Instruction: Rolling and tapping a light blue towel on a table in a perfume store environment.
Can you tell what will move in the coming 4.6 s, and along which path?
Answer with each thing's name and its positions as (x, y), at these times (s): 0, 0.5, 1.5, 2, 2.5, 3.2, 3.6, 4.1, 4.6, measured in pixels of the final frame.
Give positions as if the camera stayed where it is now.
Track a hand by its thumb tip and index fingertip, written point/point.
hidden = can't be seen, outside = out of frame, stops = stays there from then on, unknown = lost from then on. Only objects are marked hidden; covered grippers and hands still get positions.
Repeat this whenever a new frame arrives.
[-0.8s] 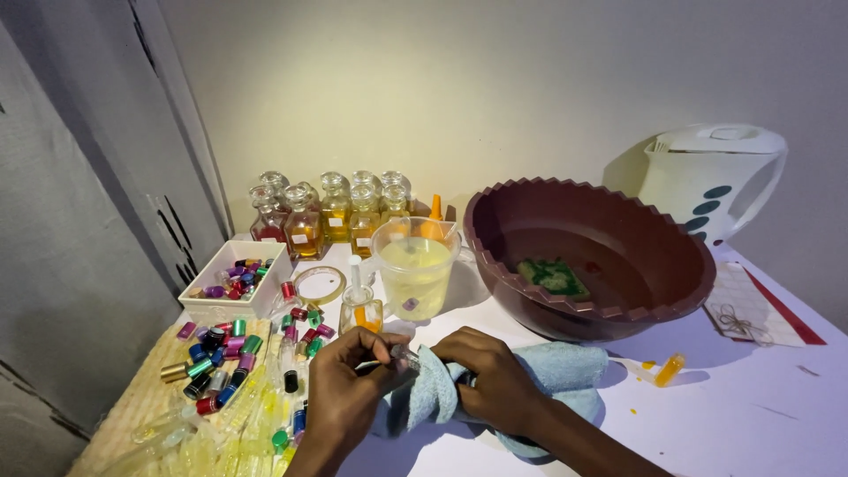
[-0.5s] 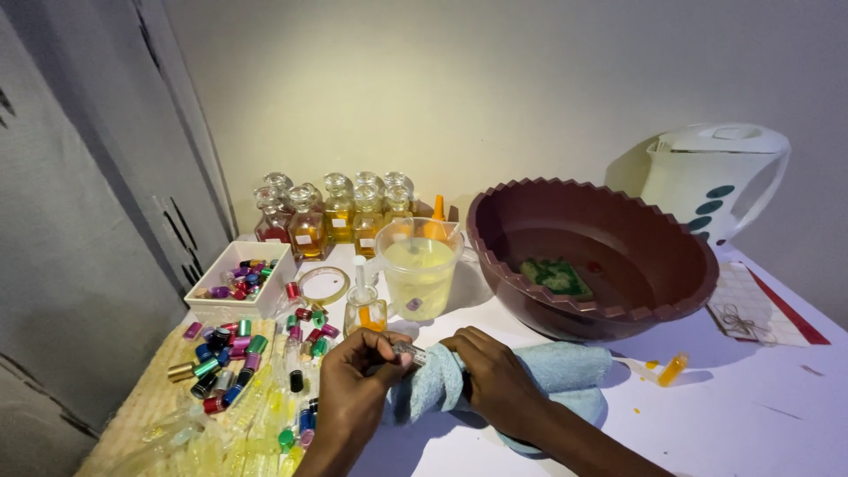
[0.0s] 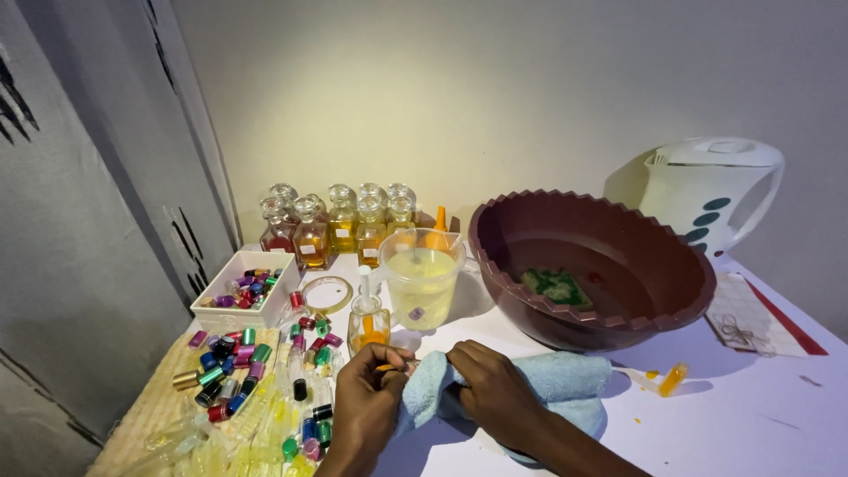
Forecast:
small clear glass vial: (401, 367) (402, 365) (414, 367) (420, 368) (417, 368) (420, 370) (420, 370) (405, 346) (402, 349)
left hand: (409, 370)/(403, 368) (413, 370)/(416, 350) (426, 374)/(422, 352) (414, 371)/(411, 352) (414, 361)/(416, 361) (414, 371)/(414, 358) (411, 361)/(406, 353) (392, 350)/(383, 340) (389, 354)/(389, 335)
right hand: (474, 391)/(464, 382) (483, 392)/(468, 381) (435, 376)/(460, 380) (464, 384)/(451, 379) (475, 385)/(448, 375) (438, 382)/(454, 382) (453, 393)/(460, 388) (471, 428)/(441, 408) (442, 406)/(437, 391)

